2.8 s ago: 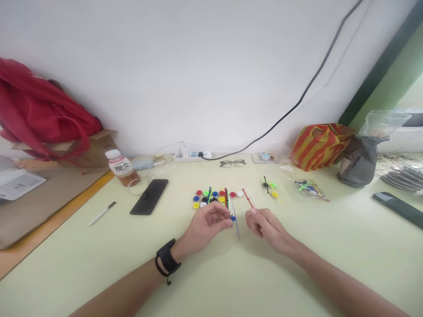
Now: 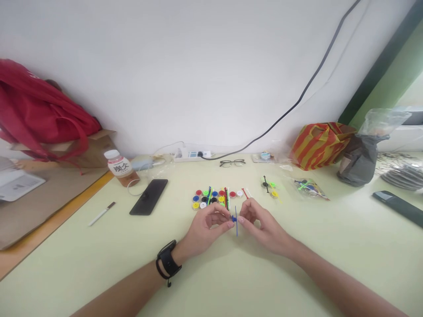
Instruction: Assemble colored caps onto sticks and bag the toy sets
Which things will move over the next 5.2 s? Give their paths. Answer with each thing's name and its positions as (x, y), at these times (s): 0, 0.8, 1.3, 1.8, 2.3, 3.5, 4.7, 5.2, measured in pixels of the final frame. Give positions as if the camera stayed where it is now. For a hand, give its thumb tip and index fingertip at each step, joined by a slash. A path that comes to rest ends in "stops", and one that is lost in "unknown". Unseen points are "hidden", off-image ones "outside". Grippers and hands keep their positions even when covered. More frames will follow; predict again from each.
blue stick with blue cap: (235, 219) (278, 183) (270, 200) (269, 194) stops
white stick: (248, 192) (248, 192) (248, 192) (248, 192) (257, 205) (247, 198) stops
left hand: (233, 226)/(229, 217) (237, 238)/(239, 230) (237, 238)/(239, 232) (237, 238)/(238, 233) (237, 238)/(238, 235) (237, 238)/(237, 236) (236, 239)/(236, 240) (237, 239)/(237, 241)
right hand: (240, 219)/(242, 222) (277, 189)/(282, 197) (272, 201)/(275, 206) (260, 202)/(256, 207) (263, 201)/(260, 204) (261, 203)/(253, 206) stops

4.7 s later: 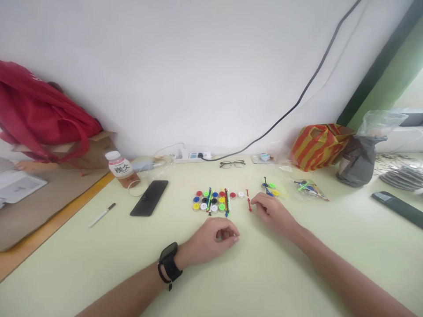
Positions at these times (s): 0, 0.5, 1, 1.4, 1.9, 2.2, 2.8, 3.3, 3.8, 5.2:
white stick: (247, 200) (247, 200) (248, 203) (244, 220) (239, 214) (240, 219) (238, 210) (239, 213) (236, 210) (238, 223)
white cap: (241, 195) (241, 195) (242, 199) (239, 217) (232, 229) (228, 219) (229, 218) (230, 217) (231, 218) (233, 226)
left hand: (237, 240)/(237, 241) (237, 240)/(237, 242) (232, 226)/(233, 225) (233, 232)/(235, 214) (235, 233)/(232, 225) (235, 225)/(234, 221) (234, 223)/(234, 216) (234, 225)/(235, 214) (235, 229)/(235, 218) (235, 232)/(236, 229)
right hand: (261, 206)/(253, 210) (260, 206)/(253, 209) (260, 211)/(257, 216) (260, 227)/(261, 235) (247, 222)/(243, 221) (241, 220)/(240, 230) (244, 214)/(242, 218) (242, 215)/(240, 220) (245, 214)/(241, 212) (242, 224)/(239, 228)

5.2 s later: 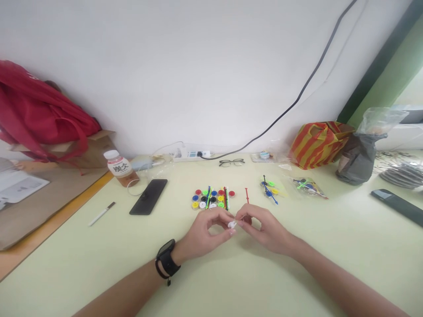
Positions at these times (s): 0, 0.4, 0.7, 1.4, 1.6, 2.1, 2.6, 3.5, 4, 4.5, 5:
white stick: (237, 221) (234, 224) (232, 224) (236, 229) (235, 229) (233, 226) (235, 221) (235, 220) (247, 206) (261, 203) hidden
white cap: (232, 225) (231, 216) (231, 216) (234, 219) (234, 217) (233, 218) (234, 219) (234, 219) (245, 208) (261, 203) hidden
left hand: (234, 230)/(235, 227) (230, 220)/(230, 216) (231, 219)/(230, 214) (234, 224)/(231, 219) (232, 224)/(230, 219) (232, 223)/(230, 218) (233, 223)/(230, 217) (234, 225)/(231, 219) (235, 226)/(236, 220) (238, 236)/(239, 237) (239, 237)/(239, 239)
right hand: (241, 223)/(238, 226) (247, 212)/(241, 195) (245, 217)/(256, 182) (237, 224)/(238, 219) (239, 222)/(236, 216) (247, 215)/(252, 234) (238, 224)/(238, 219) (237, 224)/(237, 223) (249, 208)/(256, 217) (265, 204)/(271, 211) (256, 205)/(252, 203)

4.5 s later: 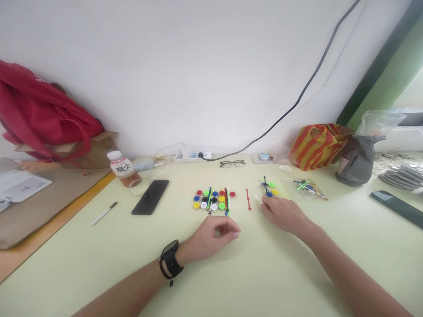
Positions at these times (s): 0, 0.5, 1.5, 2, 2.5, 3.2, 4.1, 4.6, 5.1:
white stick: (261, 203) hidden hidden (269, 198) stops
red stick: (249, 199) (249, 199) (242, 213) (251, 197) (252, 205) (242, 195) (242, 198) (244, 199) (244, 218)
red cap: (233, 194) (233, 194) (233, 194) (233, 194) (233, 194) (233, 194) (233, 194) (235, 195) (234, 225)
left hand: (239, 235)/(239, 237) (240, 236)/(239, 238) (240, 237)/(239, 239) (240, 237)/(238, 239) (240, 237)/(239, 239) (239, 237)/(238, 238) (239, 236)/(238, 238) (238, 235)/(238, 237) (235, 232)/(234, 218)
right hand: (264, 204)/(270, 211) (257, 205)/(252, 203) (250, 209)/(246, 214) (259, 197)/(255, 200) (256, 201)/(255, 202) (250, 205)/(244, 201) (250, 204)/(241, 202) (254, 205)/(244, 203) (254, 219)/(249, 221)

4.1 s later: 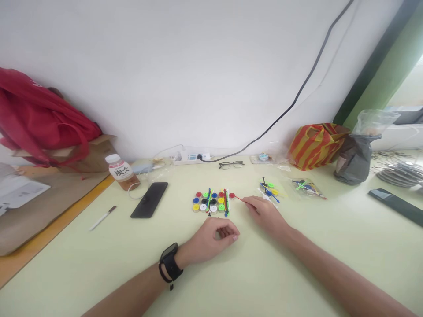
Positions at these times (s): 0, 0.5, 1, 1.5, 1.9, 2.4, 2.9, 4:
red stick: (241, 200) (243, 201) (243, 220) (239, 221) (236, 218) (244, 220) (240, 216) (236, 222)
red cap: (232, 195) (234, 197) (234, 226) (231, 226) (226, 218) (228, 215) (230, 219) (234, 220)
left hand: (239, 238)/(239, 240) (238, 237)/(238, 239) (235, 234)/(234, 220) (236, 231)/(232, 227) (229, 223)/(230, 219) (229, 221)/(232, 215) (233, 227)/(235, 220) (235, 226)/(232, 220)
right hand: (250, 205)/(241, 204) (253, 206)/(244, 204) (254, 220)/(249, 223) (247, 219)/(242, 225) (244, 216)/(240, 222) (243, 219)/(245, 222) (238, 223)/(236, 227) (246, 214)/(240, 203)

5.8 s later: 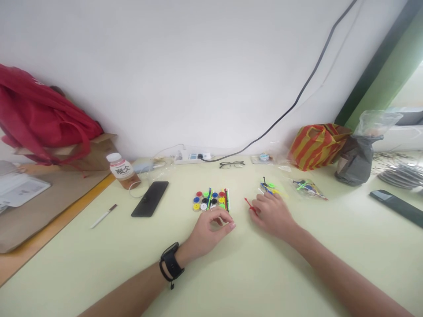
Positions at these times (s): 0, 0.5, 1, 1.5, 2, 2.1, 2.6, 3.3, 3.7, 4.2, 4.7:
blue stick with blue cap: (267, 190) (267, 198) (249, 202) (259, 203) stops
red stick: (251, 206) (254, 207) (257, 208) stops
black stick with black cap: (265, 184) (257, 186) (245, 199) stops
green stick with green cap: (272, 186) (267, 194) (263, 201) (254, 200) stops
yellow stick with yellow cap: (276, 192) (269, 195) (264, 199) stops
clear plastic bag: hidden hidden hidden (268, 172) (263, 174) (261, 174) (247, 169) (227, 164) (231, 176) (230, 191) (229, 184)
left hand: (234, 224)/(233, 226) (235, 225)/(232, 229) (235, 224)/(233, 229) (231, 190)/(230, 188) (227, 184)/(226, 184) (227, 184)/(226, 184) (226, 178)/(226, 171) (226, 175)/(223, 171) (222, 190)/(224, 186) (219, 187)/(217, 189) (221, 187)/(216, 187)
right hand: (254, 210)/(258, 213) (260, 198)/(254, 191) (256, 201)/(251, 192) (266, 177)/(266, 171) (261, 179)/(258, 179) (258, 176)/(258, 173) (251, 164)/(252, 170) (233, 177)/(235, 176) (243, 168)/(240, 158) (242, 177)/(239, 170) (238, 171)/(244, 172)

